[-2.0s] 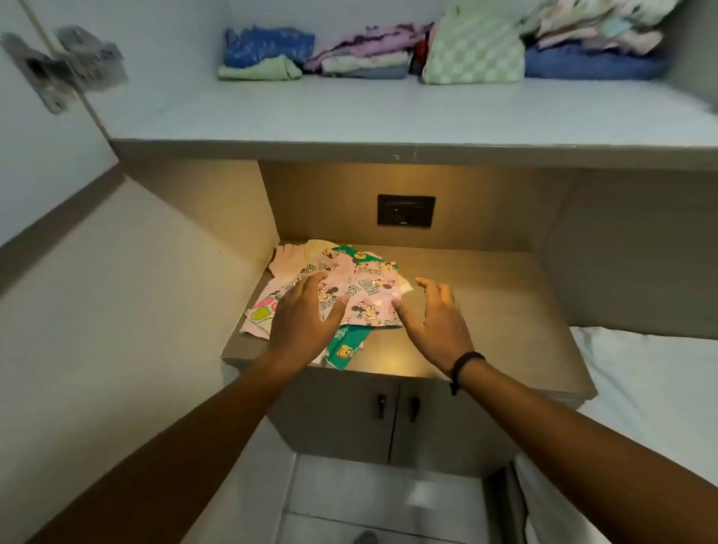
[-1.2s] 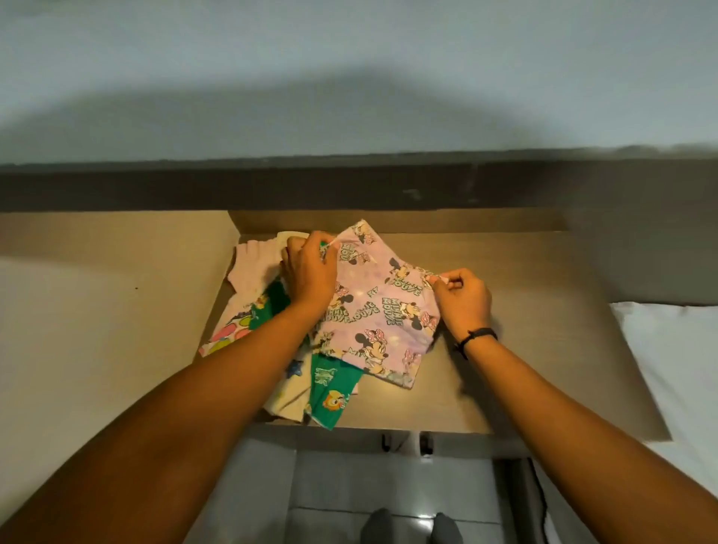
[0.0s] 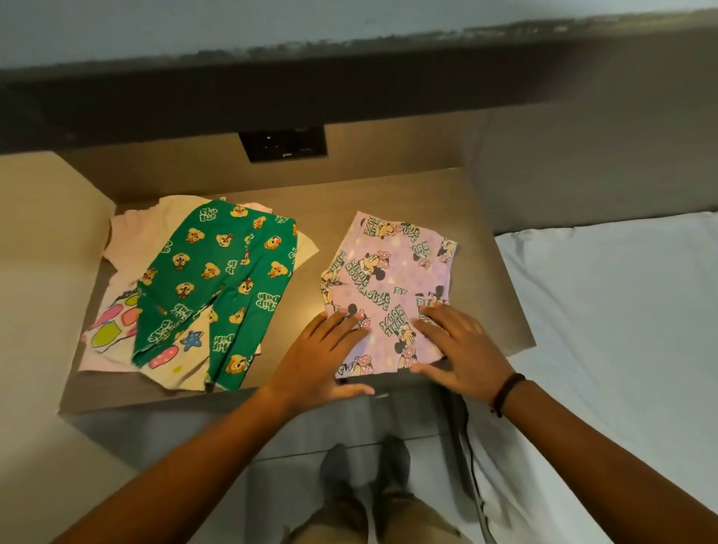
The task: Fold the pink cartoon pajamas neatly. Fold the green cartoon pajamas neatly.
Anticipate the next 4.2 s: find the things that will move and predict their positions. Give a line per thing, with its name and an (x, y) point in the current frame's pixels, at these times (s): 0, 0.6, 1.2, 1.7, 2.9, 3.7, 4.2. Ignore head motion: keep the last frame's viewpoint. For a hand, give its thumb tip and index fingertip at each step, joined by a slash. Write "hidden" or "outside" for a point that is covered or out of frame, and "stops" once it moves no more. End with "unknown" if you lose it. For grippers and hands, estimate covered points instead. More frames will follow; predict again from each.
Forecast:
pink cartoon pajama shorts: (387, 294) (401, 273) (393, 283) (376, 294) (383, 301) (442, 292) (449, 292)
green cartoon pajama pants: (219, 283) (219, 283) (219, 283) (219, 283) (219, 283) (219, 283) (205, 278)
left hand: (372, 384)/(366, 327) (372, 235)/(362, 233) (380, 280)/(372, 245) (369, 301)/(360, 269) (369, 286)/(360, 258) (433, 290)/(415, 261) (161, 305)/(135, 291)
right hand: (415, 362)/(417, 320) (434, 262)/(438, 263) (408, 281)/(413, 253) (390, 305)/(396, 269) (395, 305)/(403, 275) (455, 280)/(463, 252) (244, 250)/(251, 232)

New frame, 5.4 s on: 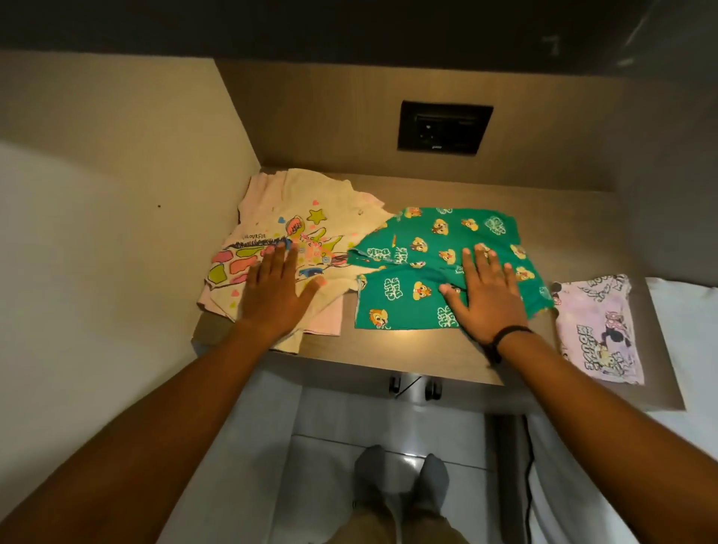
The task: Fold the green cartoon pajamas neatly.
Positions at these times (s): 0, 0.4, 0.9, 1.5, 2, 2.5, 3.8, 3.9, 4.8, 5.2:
green cartoon pajama pants: (447, 267) (451, 293) (454, 303) (453, 301) (458, 301) (451, 302) (448, 290) (447, 290) (463, 287) (468, 279)
beige cartoon T-shirt: (301, 241) (292, 240) (282, 228) (275, 243) stops
pink floral T-shirt: (323, 320) (219, 287) (225, 265) stops
left hand: (319, 279)/(292, 245) (344, 272)/(332, 239) (309, 252)/(291, 225) (458, 245)/(440, 215) (457, 257)/(438, 224) (437, 318)/(425, 281) (402, 315)/(394, 283) (410, 327)/(398, 288) (352, 304)/(356, 287) (431, 226)/(422, 194)
right hand: (446, 286)/(467, 254) (427, 318)/(461, 261) (439, 313)/(469, 267) (490, 294)/(500, 266) (486, 291)/(499, 261) (474, 320)/(484, 288) (471, 342)/(470, 330) (468, 307)/(470, 286) (491, 341)/(488, 331) (510, 291)/(518, 284)

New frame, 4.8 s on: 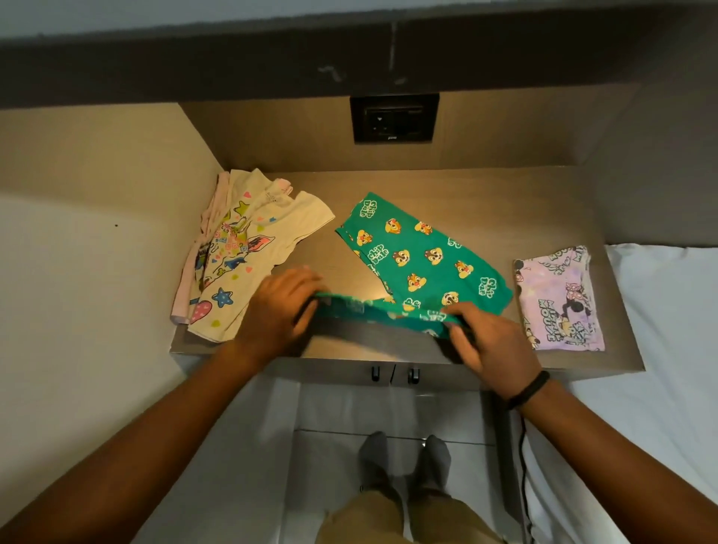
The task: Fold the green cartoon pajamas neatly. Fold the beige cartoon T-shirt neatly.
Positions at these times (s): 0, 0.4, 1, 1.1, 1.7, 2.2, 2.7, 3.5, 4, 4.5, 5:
green cartoon pajama pants: (417, 275) (428, 266) (418, 278) (416, 281) (421, 291) (437, 274) (442, 282) (548, 293) (576, 295) stops
beige cartoon T-shirt: (242, 247) (242, 247) (242, 247) (242, 247) (242, 247) (242, 247) (242, 247) (242, 247) (242, 247) (250, 245) (374, 282)
pink floral T-shirt: (188, 278) (188, 278) (188, 278) (188, 278) (188, 278) (188, 278) (188, 278) (188, 278) (188, 278) (188, 278) (286, 247)
left hand: (317, 301)/(321, 284) (392, 216)/(380, 185) (403, 272)/(392, 241) (401, 289)/(392, 256) (388, 364)/(394, 346) (414, 240)/(407, 236) (426, 267)/(411, 269) (540, 296)/(528, 258) (440, 271)/(428, 252) (301, 275)/(285, 253) (334, 245)/(316, 229)
right hand: (451, 324)/(449, 314) (472, 273)/(480, 265) (423, 287)/(433, 260) (427, 282)/(433, 254) (445, 364)/(435, 349) (452, 241)/(459, 249) (458, 277)/(466, 270) (558, 296)/(565, 267) (468, 261)/(469, 243) (312, 245)/(320, 225) (422, 239)/(428, 231)

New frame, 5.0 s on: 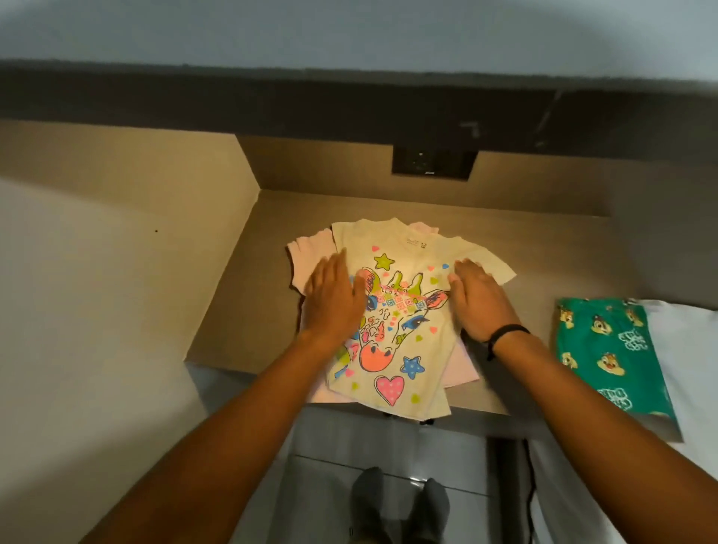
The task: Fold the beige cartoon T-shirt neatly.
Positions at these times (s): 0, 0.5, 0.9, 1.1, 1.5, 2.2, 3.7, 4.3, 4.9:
beige cartoon T-shirt: (398, 314) (422, 293) (425, 287) (425, 290) (425, 290) (428, 303) (426, 298) (427, 301) (431, 305)
pink floral T-shirt: (314, 269) (315, 308) (299, 289) (272, 281) (257, 279) stops
left hand: (362, 272)/(344, 254) (309, 286)/(285, 260) (316, 302)/(301, 268) (278, 288)/(266, 258) (314, 292)/(307, 260) (363, 296)/(364, 274) (343, 358)/(336, 333) (363, 335)/(355, 322) (410, 306)/(386, 268)
right hand: (452, 276)/(456, 268) (456, 279)/(478, 253) (429, 292)/(441, 261) (419, 302)/(446, 274) (420, 304)/(428, 273) (432, 305)/(451, 283) (466, 298)/(475, 270) (466, 297)/(475, 270) (456, 302)/(464, 275)

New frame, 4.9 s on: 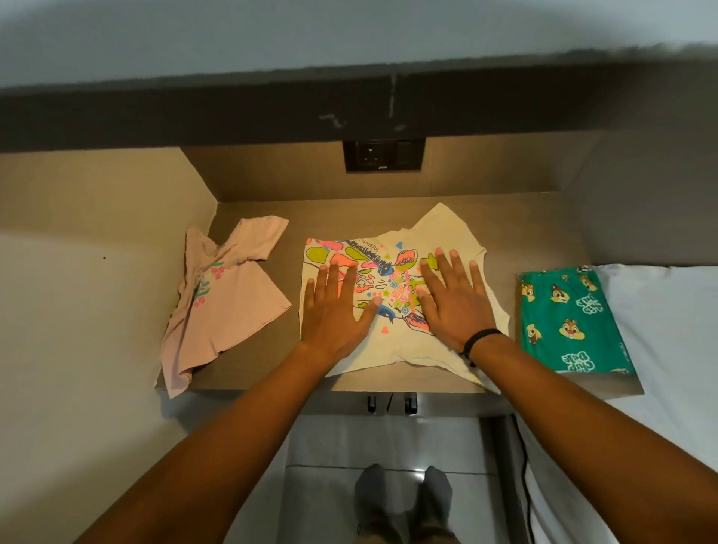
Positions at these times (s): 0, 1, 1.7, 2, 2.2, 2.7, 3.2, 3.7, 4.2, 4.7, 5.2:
beige cartoon T-shirt: (398, 296) (385, 305) (399, 306) (395, 314) (397, 317) (391, 323) (387, 318) (392, 315) (390, 318) (386, 322) (381, 290)
left hand: (378, 300)/(352, 266) (305, 324)/(302, 319) (379, 304)/(367, 274) (361, 299)/(364, 277) (347, 310)/(348, 294) (351, 326)/(340, 295) (369, 295)/(346, 270) (385, 292)/(371, 263) (387, 379)/(381, 332) (365, 377)/(367, 364) (367, 265)/(346, 262)
right hand: (422, 290)/(428, 262) (479, 322)/(477, 315) (425, 303)/(427, 273) (428, 299)/(419, 267) (432, 300)/(441, 286) (434, 308)/(435, 296) (412, 313)/(406, 284) (409, 301)/(413, 274) (419, 370)/(411, 333) (423, 369)/(424, 348) (390, 255)/(403, 250)

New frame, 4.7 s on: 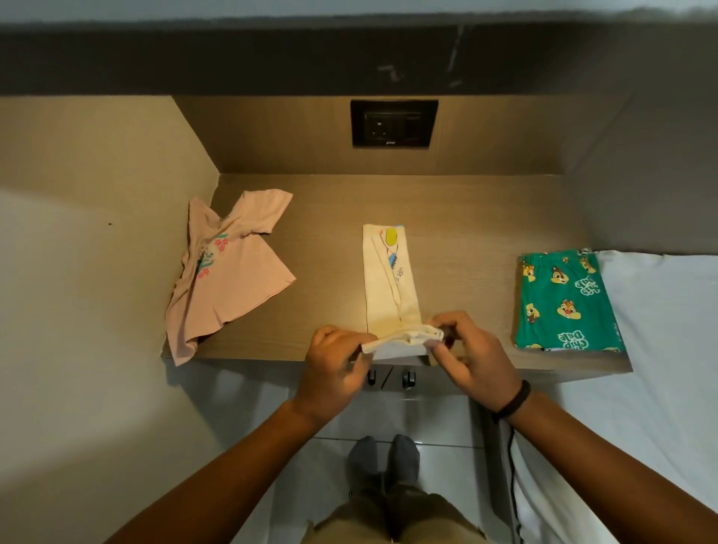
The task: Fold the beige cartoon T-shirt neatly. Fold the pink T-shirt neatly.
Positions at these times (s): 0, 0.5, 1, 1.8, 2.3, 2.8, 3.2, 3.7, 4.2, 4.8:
beige cartoon T-shirt: (393, 297) (385, 263) (454, 266) (594, 295) (564, 300) stops
pink floral T-shirt: (224, 267) (224, 267) (224, 267) (224, 267) (219, 262) (312, 244) (353, 287) (385, 286) (385, 265) (388, 298)
left hand: (369, 350)/(371, 337) (372, 242)/(351, 238) (426, 257)/(414, 254) (549, 288)/(534, 256) (242, 292)/(229, 272) (342, 297)/(350, 264) (347, 300)/(326, 278) (372, 284)/(357, 252) (360, 276)/(345, 243) (317, 368)/(326, 349)
right hand: (428, 342)/(428, 323) (395, 233)/(407, 229) (457, 259)/(470, 250) (567, 285)/(581, 256) (281, 288)/(271, 265) (370, 306)/(375, 278) (370, 266)/(370, 256) (413, 281)/(428, 254) (410, 268)/(417, 239) (440, 373)/(431, 354)

